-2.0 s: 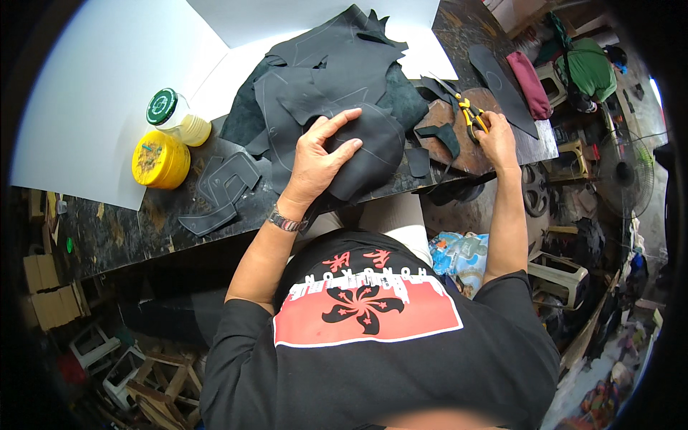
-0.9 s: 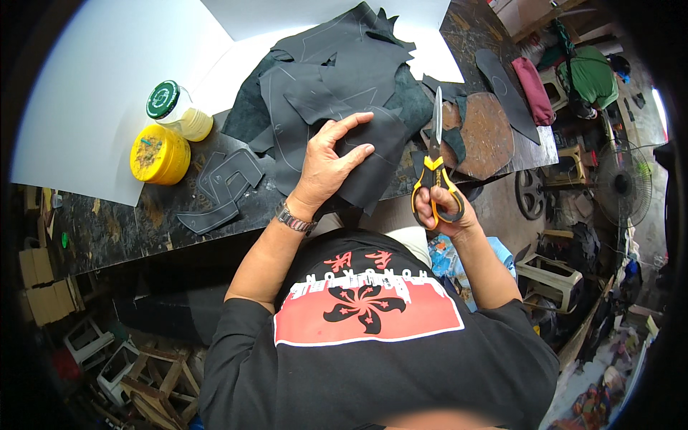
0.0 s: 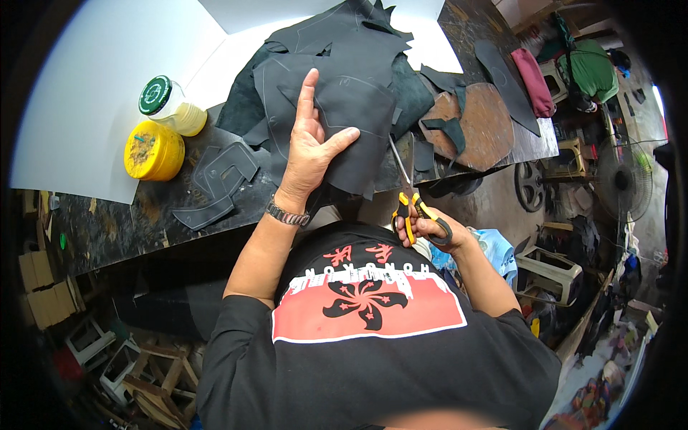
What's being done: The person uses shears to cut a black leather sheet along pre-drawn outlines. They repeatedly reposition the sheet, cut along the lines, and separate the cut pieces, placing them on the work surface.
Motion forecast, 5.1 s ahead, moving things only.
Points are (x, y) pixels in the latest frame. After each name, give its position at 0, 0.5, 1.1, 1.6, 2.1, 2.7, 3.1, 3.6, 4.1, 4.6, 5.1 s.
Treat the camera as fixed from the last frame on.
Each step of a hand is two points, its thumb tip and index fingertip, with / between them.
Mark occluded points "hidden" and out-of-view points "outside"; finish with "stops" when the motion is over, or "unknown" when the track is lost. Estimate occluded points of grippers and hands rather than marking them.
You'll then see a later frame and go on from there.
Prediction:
yellow-handled shears: (410, 196) (409, 201) (421, 186) (419, 188) (418, 188) (418, 188) (419, 196) (415, 195) (419, 204) (416, 201) (405, 195)
black leather sheet with outlines: (357, 127) (349, 130) (362, 138) (357, 134) (358, 136) (361, 137) (357, 136) (352, 141) (354, 139) (352, 143) (350, 147)
left hand: (355, 128)/(319, 73) (328, 121)/(319, 77) (355, 138)/(331, 79) (352, 141)/(312, 72) (350, 138)/(307, 72) (351, 139)/(319, 81) (349, 139)/(316, 77) (347, 148)/(321, 81) (349, 150)/(328, 80) unknown
right hand: (418, 223)/(401, 223) (416, 230)/(398, 222) (419, 220)/(408, 210) (413, 221)/(418, 216) (411, 222)/(411, 214) (412, 219)/(412, 217) (410, 229)/(416, 226) (411, 227)/(415, 223) (414, 239)/(423, 234) (416, 235)/(421, 231) (404, 229)/(412, 225)

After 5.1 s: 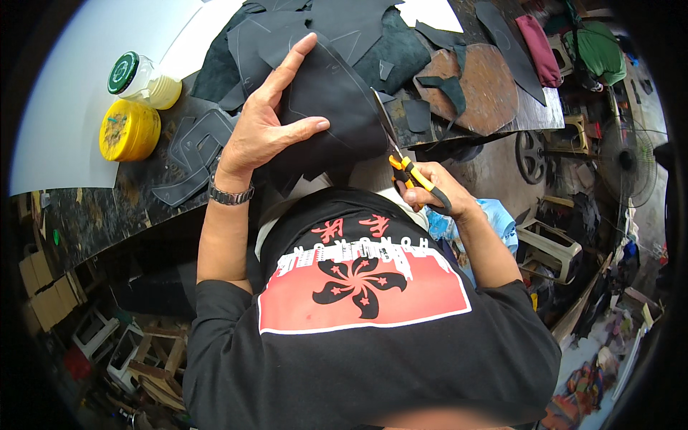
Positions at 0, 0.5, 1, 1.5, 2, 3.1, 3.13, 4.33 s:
yellow-handled shears: (399, 159) (400, 166) (396, 156) (398, 165) (392, 154) (387, 163) (386, 163) (374, 141)
right hand: (398, 197)/(406, 192) (396, 205)/(408, 203) (393, 193)/(404, 191) (391, 202)/(405, 202) (387, 191)/(400, 193) (381, 201)/(396, 202) (381, 201)/(395, 202) (370, 177)/(382, 184)

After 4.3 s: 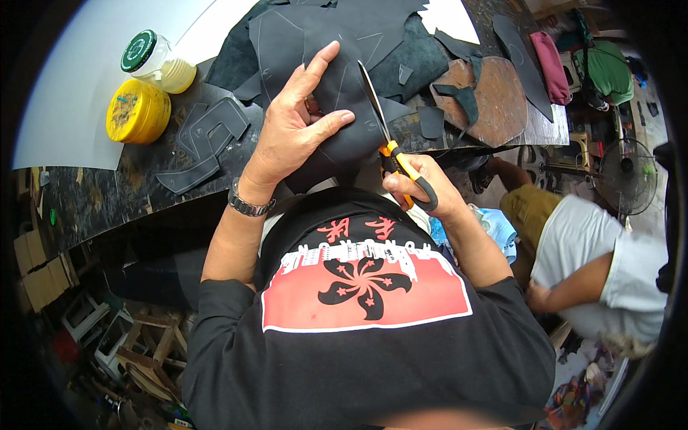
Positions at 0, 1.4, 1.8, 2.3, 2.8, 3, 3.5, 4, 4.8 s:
yellow-handled shears: (388, 144) (399, 133) (438, 121) (432, 135) (430, 114) (427, 109) (424, 104) (434, 110) (497, 101)
black leather sheet with outlines: (346, 99) (354, 106) (351, 71) (344, 89) stops
pointed black leather strip: (188, 177) (188, 177) (188, 177) (188, 177) (188, 177) (188, 177) (195, 175) (352, 107) (367, 98)
left hand: (351, 118)/(336, 51) (359, 143)/(342, 55) (333, 41)/outside (407, 153)/(409, 115) (342, 154)/(349, 129) (215, 163)/(205, 140) (194, 179)/(188, 170) (344, 109)/(345, 89) (364, 104)/(363, 82)
right hand: (381, 179)/(392, 187) (408, 166)/(415, 181) (423, 147)/(414, 165) (426, 155)/(411, 171) (418, 136)/(422, 152) (413, 129)/(420, 147) (407, 127)/(417, 143) (418, 130)/(425, 148) (481, 125)/(496, 132)

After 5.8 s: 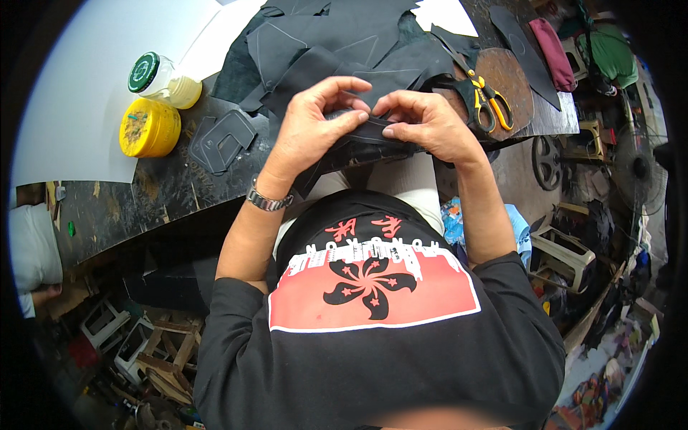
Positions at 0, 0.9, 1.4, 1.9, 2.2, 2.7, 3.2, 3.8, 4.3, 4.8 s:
black leather sheet with outlines: (339, 71) (342, 100) (346, 112) (347, 130) (346, 137) stops
pointed black leather strip: (371, 131) (405, 47) (428, 52) (376, 70) (344, 91) (340, 106) (332, 107) (343, 102) (419, 78) (348, 69)
U-shaped black leather piece: (231, 126) (231, 126) (231, 126) (231, 126) (231, 126) (231, 126) (229, 126) (257, 107) (349, 58) (327, 66)
left hand: (365, 116)/(369, 90) (314, 80)/(307, 53) (305, 102)/(296, 77) (311, 124)/(293, 90) (350, 129)/(342, 103) (357, 140)/(354, 122) (221, 159)/(198, 145) (243, 142)/(232, 132) (331, 74)/(322, 59) (325, 91)/(312, 54)
right hand: (385, 130)/(379, 117) (412, 73)/(414, 61) (441, 74)/(441, 63) (405, 92)/(401, 76) (378, 111)/(374, 94) (372, 140)/(369, 124) (365, 136)/(361, 122) (373, 128)/(371, 114) (418, 103)/(422, 94) (374, 93)/(369, 78)

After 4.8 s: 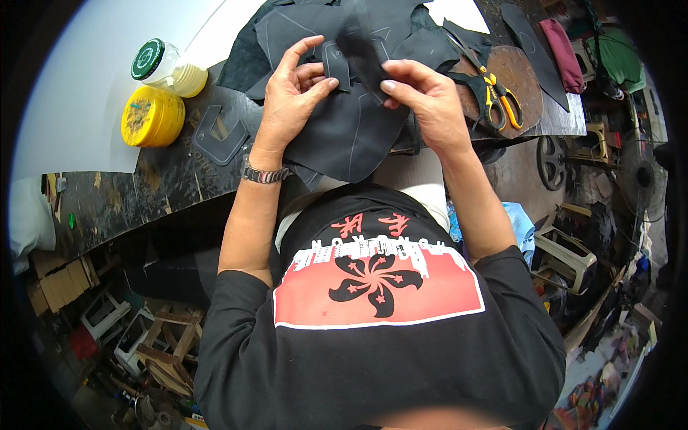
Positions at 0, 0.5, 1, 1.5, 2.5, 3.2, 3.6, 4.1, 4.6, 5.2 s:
black leather sheet with outlines: (355, 129) (355, 129) (355, 129) (357, 129) (404, 103) (422, 50) (366, 114) (450, 62) (411, 66) (391, 67)
pointed black leather strip: (363, 59) (317, 74) (301, 76) (288, 82) (287, 78) (247, 76) (231, 84) (218, 102) (227, 106) (227, 106)
U-shaped black leather piece: (338, 56) (342, 50) (350, 54) (348, 56) (342, 51) (309, 50) (284, 43) (274, 69) (265, 92) (265, 92)
left hand: (335, 81)/(322, 44) (332, 93)/(337, 65) (328, 80)/(327, 73) (318, 85)/(316, 76) (318, 78)/(314, 67) (277, 66)/(270, 57) (261, 74)/(253, 64) (248, 98)/(241, 88) (330, 143)/(321, 111) (360, 57)/(358, 49)
right hand: (386, 85)/(381, 70) (354, 89)/(351, 50) (391, 75)/(390, 57) (393, 81)/(391, 75) (458, 77)/(464, 61) (470, 74)/(437, 32) (362, 151)/(338, 132) (471, 34)/(467, 9) (428, 52)/(445, 20) (493, 98)/(496, 89)

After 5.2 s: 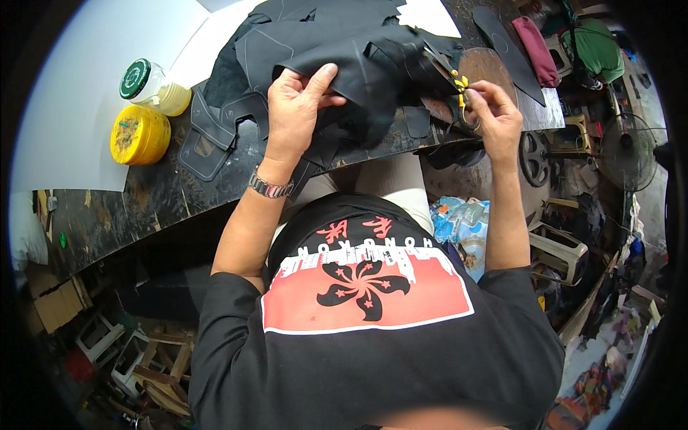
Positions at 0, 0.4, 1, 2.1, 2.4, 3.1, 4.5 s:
yellow-handled shears: (461, 85) (461, 83) (492, 80) (382, 145) (382, 146) (384, 147) (378, 151)
black leather sheet with outlines: (360, 77) (332, 79) (358, 79) (357, 91) (355, 92) (356, 95) (331, 90)
left hand: (333, 70)/(331, 62) (323, 93)/(259, 57) (350, 87)/(338, 53) (351, 98)/(337, 63) (351, 102)/(336, 64) (354, 106)/(335, 63) (349, 105)/(316, 53)
right hand: (465, 99)/(468, 90) (480, 109)/(489, 98) (490, 111)/(485, 106) (389, 176)/(386, 176) (393, 177)/(386, 178) (385, 184)/(390, 177) (376, 186)/(387, 184)

